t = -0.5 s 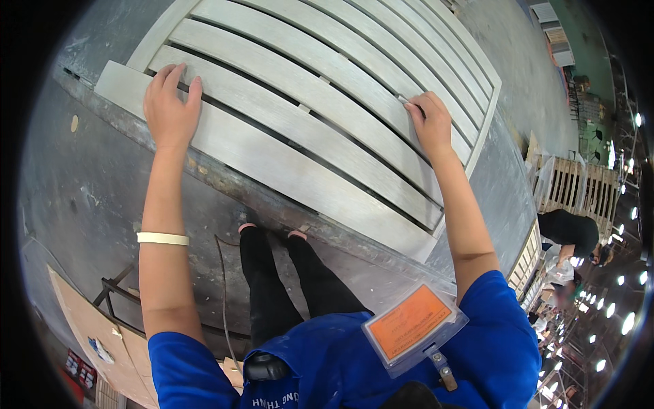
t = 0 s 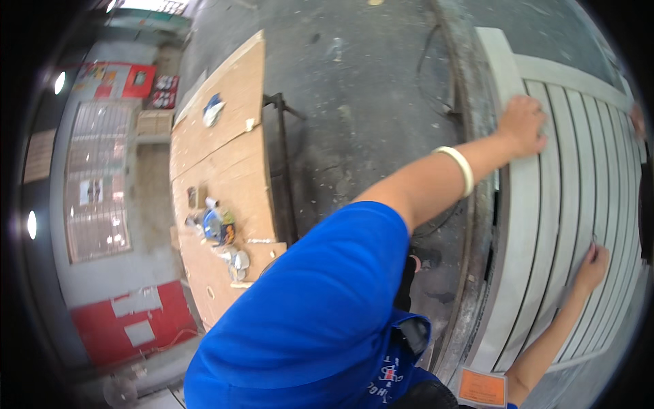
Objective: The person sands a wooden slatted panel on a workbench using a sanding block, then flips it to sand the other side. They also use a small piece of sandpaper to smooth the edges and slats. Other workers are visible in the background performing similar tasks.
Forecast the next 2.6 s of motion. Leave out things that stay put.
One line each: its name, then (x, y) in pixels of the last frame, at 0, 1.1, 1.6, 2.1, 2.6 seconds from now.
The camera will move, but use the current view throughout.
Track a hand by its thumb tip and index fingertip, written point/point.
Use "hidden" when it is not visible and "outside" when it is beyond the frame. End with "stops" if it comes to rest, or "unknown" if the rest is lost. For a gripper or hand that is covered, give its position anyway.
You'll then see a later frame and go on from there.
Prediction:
small piece of sandpaper: (594, 242) (594, 265) (570, 332) (581, 306) (592, 243)
left hand: (542, 138)/(541, 120) (548, 133)/(544, 120) (549, 131)/(545, 118) (548, 128)/(543, 116) (542, 117)/(540, 104)
right hand: (594, 247)/(595, 249) (594, 264)/(595, 268) (570, 331)/(571, 334) (580, 303)/(582, 305) (593, 247)/(594, 249)

